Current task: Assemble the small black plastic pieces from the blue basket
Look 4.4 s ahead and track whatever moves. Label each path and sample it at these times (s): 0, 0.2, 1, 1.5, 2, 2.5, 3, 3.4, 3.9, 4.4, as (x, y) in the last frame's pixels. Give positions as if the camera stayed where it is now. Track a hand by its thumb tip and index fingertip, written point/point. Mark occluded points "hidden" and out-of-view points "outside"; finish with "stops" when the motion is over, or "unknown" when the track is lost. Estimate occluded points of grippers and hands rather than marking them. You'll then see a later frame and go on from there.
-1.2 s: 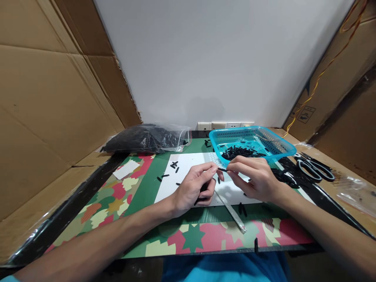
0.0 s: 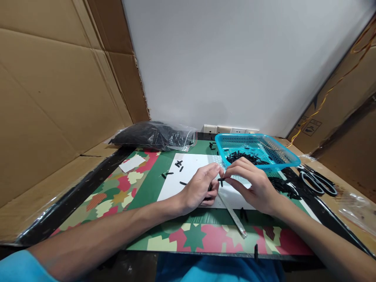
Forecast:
left hand: (221, 164)/(222, 176) (223, 169)/(222, 183) (222, 168)/(221, 184) (223, 169)/(219, 186) (224, 169)/(220, 186) (217, 163)/(224, 174) (224, 168)/(229, 189) (224, 170)/(221, 198) (225, 171)/(224, 187) (229, 176)/(222, 185)
right hand: (229, 180)/(225, 181) (231, 176)/(230, 179) (232, 175)/(229, 178) (231, 175)/(229, 179) (233, 176)/(229, 179) (246, 157)/(244, 160) (220, 196)/(214, 198) (219, 195)/(219, 197) (235, 178)/(231, 177) (235, 177)/(230, 175)

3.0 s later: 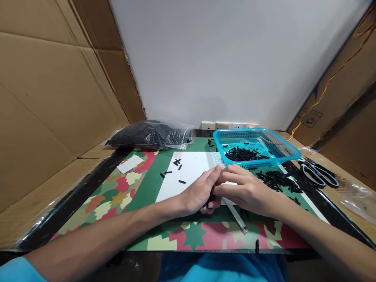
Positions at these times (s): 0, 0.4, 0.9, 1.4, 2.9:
left hand: (222, 166)/(228, 186) (222, 167)/(220, 195) (223, 168)/(222, 184) (227, 174)/(220, 183) (221, 167)/(221, 180)
right hand: (219, 194)/(212, 196) (218, 193)/(218, 195) (233, 174)/(230, 174) (233, 173)/(228, 172) (231, 172)/(226, 172)

